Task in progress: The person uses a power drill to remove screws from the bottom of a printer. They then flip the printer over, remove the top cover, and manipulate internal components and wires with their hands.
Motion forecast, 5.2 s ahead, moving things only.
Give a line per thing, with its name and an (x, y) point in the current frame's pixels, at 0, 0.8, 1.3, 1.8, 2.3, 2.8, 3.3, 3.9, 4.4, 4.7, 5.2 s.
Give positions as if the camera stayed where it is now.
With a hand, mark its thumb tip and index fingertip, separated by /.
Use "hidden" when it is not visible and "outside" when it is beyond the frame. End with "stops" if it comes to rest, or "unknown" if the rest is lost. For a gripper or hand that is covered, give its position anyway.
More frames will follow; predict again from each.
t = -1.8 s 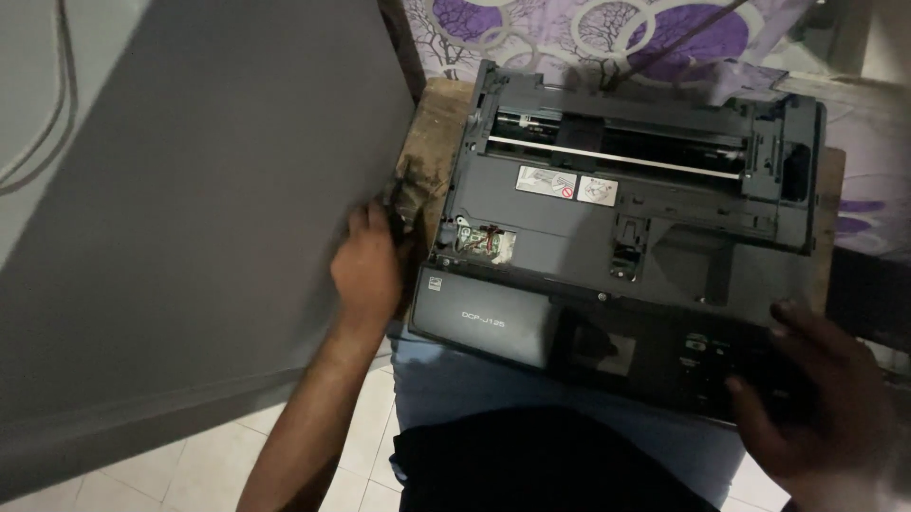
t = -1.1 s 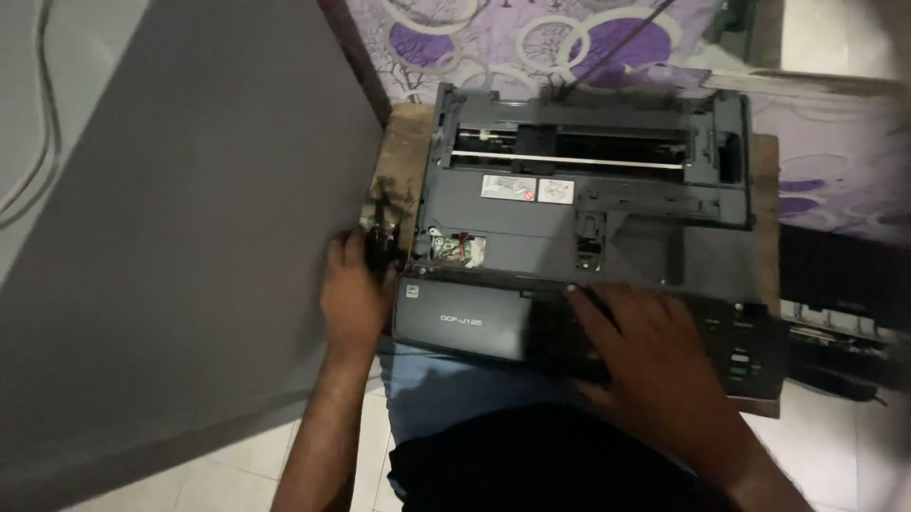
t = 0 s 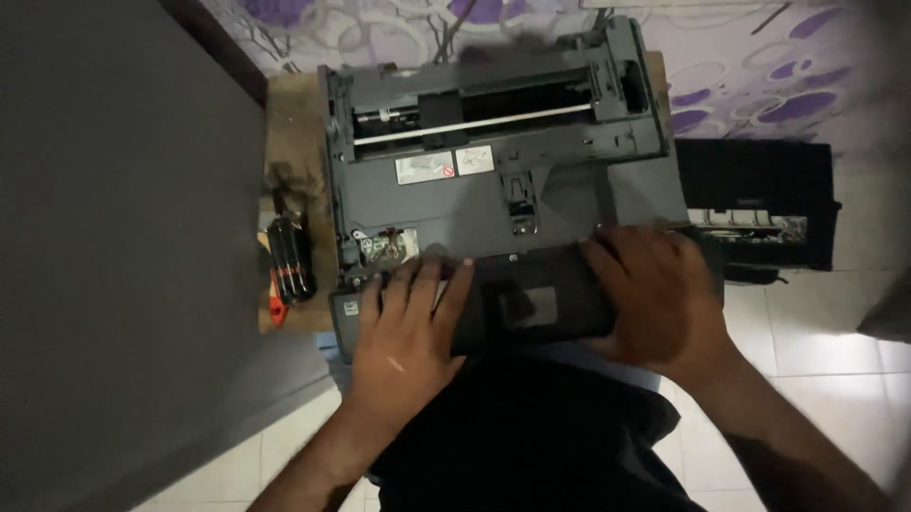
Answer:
grey and black printer body: (505, 199) (545, 221) (562, 242) (557, 250) (580, 269) (587, 246) (604, 255) (544, 235) (570, 226) (562, 234) (526, 199)
left hand: (459, 361)/(466, 268) (365, 323)/(315, 238) (396, 179)/(382, 152) (388, 227)/(360, 202) (423, 381)/(386, 347) (375, 266)/(376, 284) (440, 110)/(424, 91) (361, 158)/(331, 150) (394, 213)/(356, 201) (399, 337)/(370, 320) (407, 333)/(357, 273)
right hand: (580, 338)/(589, 247) (642, 348)/(642, 246) (698, 338)/(694, 254) (720, 322)/(701, 224) (757, 258)/(701, 181) outside (813, 347)/(825, 316) (786, 259)/(764, 235) (834, 180)/(803, 164) (774, 138)/(773, 108) (685, 52)/(682, 57)

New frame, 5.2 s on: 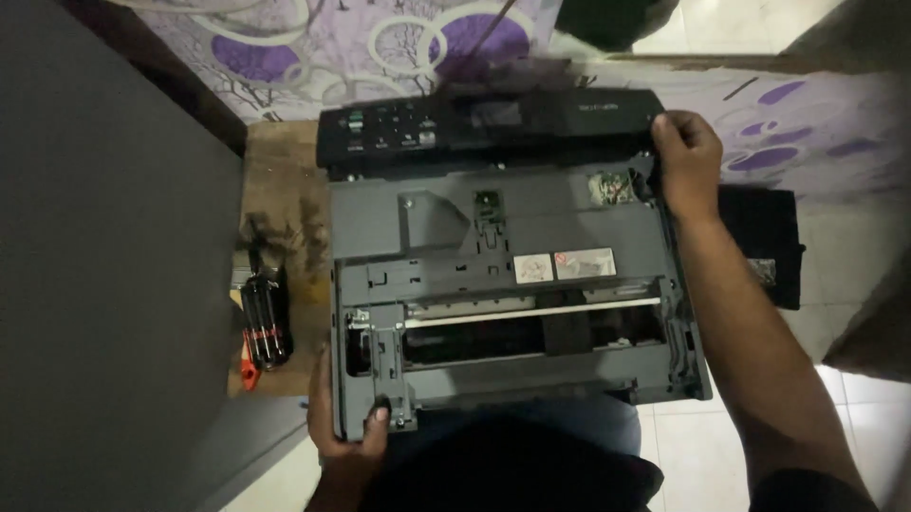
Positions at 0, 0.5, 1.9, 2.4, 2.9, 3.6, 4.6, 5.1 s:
white ribbed paper guide cover: hidden hidden (705, 264) (714, 272) (875, 326) (481, 464) (509, 416) (505, 406)
left hand: (380, 410)/(328, 346) (364, 390)/(312, 337) unknown
right hand: (660, 122)/(657, 126) (650, 111)/(648, 116) (692, 262)/(693, 280) (697, 272)/(699, 280) (870, 345)/(850, 329) outside/(514, 509) (598, 410)/(566, 400) (586, 410)/(572, 398)

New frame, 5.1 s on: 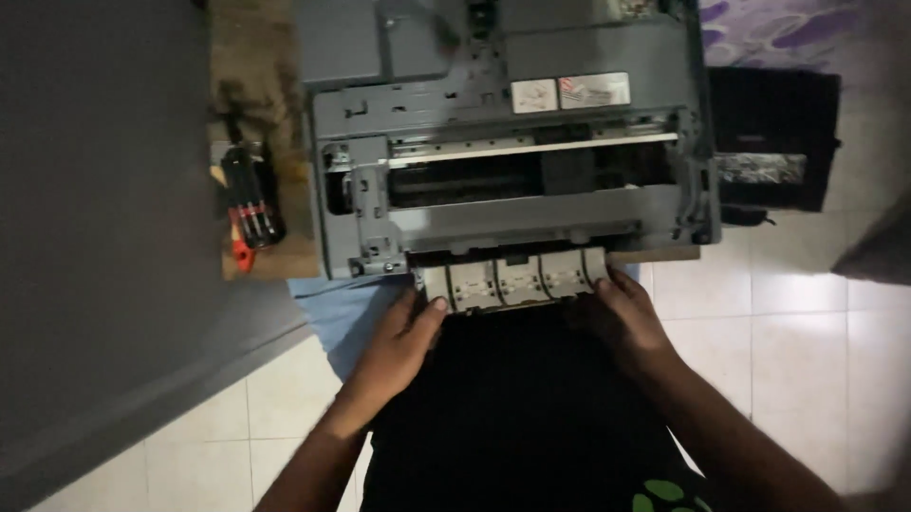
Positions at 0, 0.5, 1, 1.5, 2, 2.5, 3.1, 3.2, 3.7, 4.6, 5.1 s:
left hand: (438, 293)/(443, 295) (432, 298)/(445, 292) (432, 296)/(439, 280) (431, 297)/(438, 289) (428, 294)/(443, 288) (425, 296)/(429, 311) (419, 287)/(430, 319) (418, 284)/(431, 314) (420, 295)/(435, 291) (416, 296)/(432, 303) (411, 299)/(431, 287)
right hand: (598, 281)/(582, 276) (624, 333)/(616, 277) (438, 295)/(416, 269) (427, 288)/(415, 276) (431, 293)/(421, 271) (444, 293)/(420, 275) (440, 285)/(425, 279) (443, 286)/(426, 282) (447, 291)/(414, 279) (440, 289)/(447, 281) (458, 306)/(418, 268)

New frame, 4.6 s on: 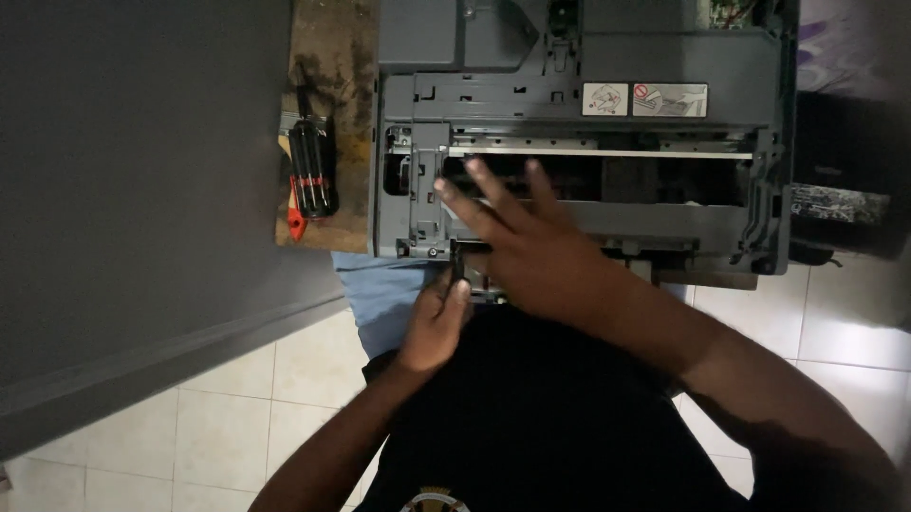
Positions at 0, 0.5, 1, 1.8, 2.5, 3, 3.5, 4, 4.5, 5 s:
grey and black printer body: (584, 94) (584, 94) (584, 94) (594, 87) (596, 93) (594, 90) (613, 137) (619, 140) (607, 191) (597, 235)
white ribbed paper guide cover: (555, 279) (555, 275) (566, 257) (566, 257) (565, 258) (572, 257) (639, 287) (647, 297) (696, 307) (786, 299)
left hand: (461, 282)/(475, 291) (457, 284)/(476, 275) (481, 316)/(480, 279) (388, 232)/(353, 175) (408, 240)/(374, 179) (407, 241)/(370, 183) (442, 321)/(401, 238) outside (394, 127)/(358, 90) (372, 266)/(362, 229)
right hand: (489, 278)/(497, 271) (505, 297)/(472, 254) (619, 283)/(639, 190) (757, 279)/(851, 204) (744, 256)/(785, 213) (766, 260)/(788, 216) (881, 257)/outside (825, 266)/(869, 227) (876, 210)/outside (896, 194)/outside

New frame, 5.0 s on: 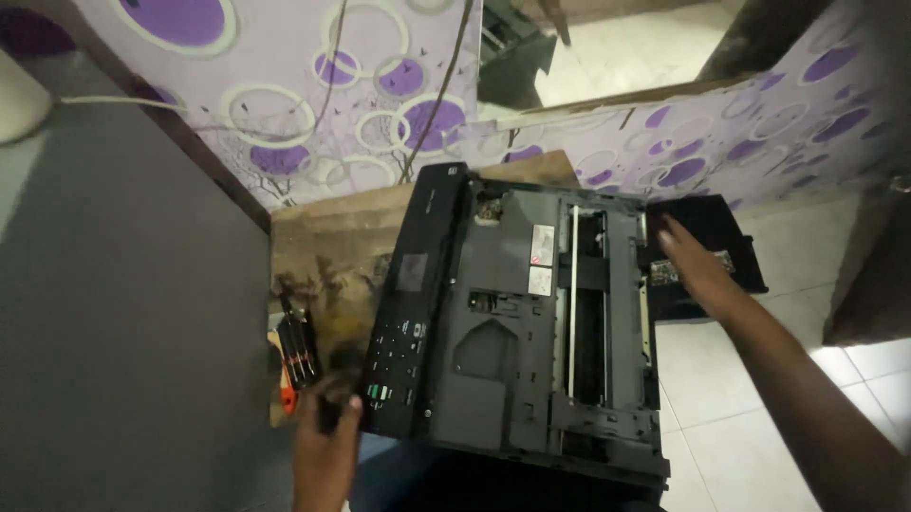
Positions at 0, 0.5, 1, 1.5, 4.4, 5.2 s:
grey and black printer body: (512, 320) (526, 315) (548, 294) (573, 291) (414, 341) (472, 283)
white ribbed paper guide cover: (646, 320) (645, 299) (633, 226) (627, 197) (452, 173) (452, 173)
black scanner lid with sticker: (700, 249) (700, 249) (700, 249) (700, 249) (685, 244) (857, 221)
left hand: (355, 396)/(341, 374) (424, 351)/(391, 324) (412, 305)/(392, 297) (417, 259)/(388, 250) unknown
right hand: (666, 240)/(669, 218) (647, 466)/(678, 338) (688, 373)/(746, 315) (689, 307)/(737, 262) (657, 271)/(654, 277) (851, 301)/(849, 287)

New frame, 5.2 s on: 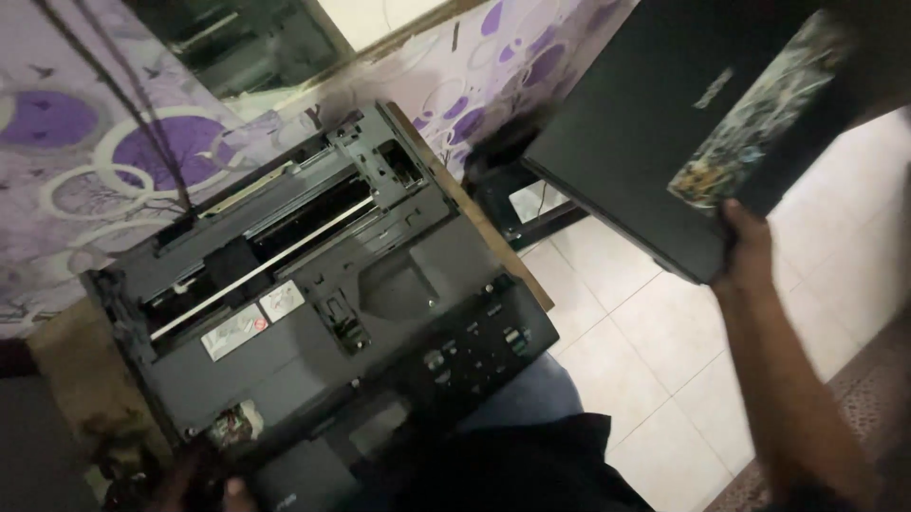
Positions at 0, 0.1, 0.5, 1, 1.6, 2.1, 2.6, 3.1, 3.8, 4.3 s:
grey and black printer body: (325, 323) (327, 315) (351, 331) stops
black scanner lid with sticker: (719, 121) (767, 109) (822, 187) hidden hidden outside (210, 163) (187, 186) (249, 155) (248, 138)
right hand: (724, 207)/(721, 186) (806, 211)/(799, 189) outside unknown

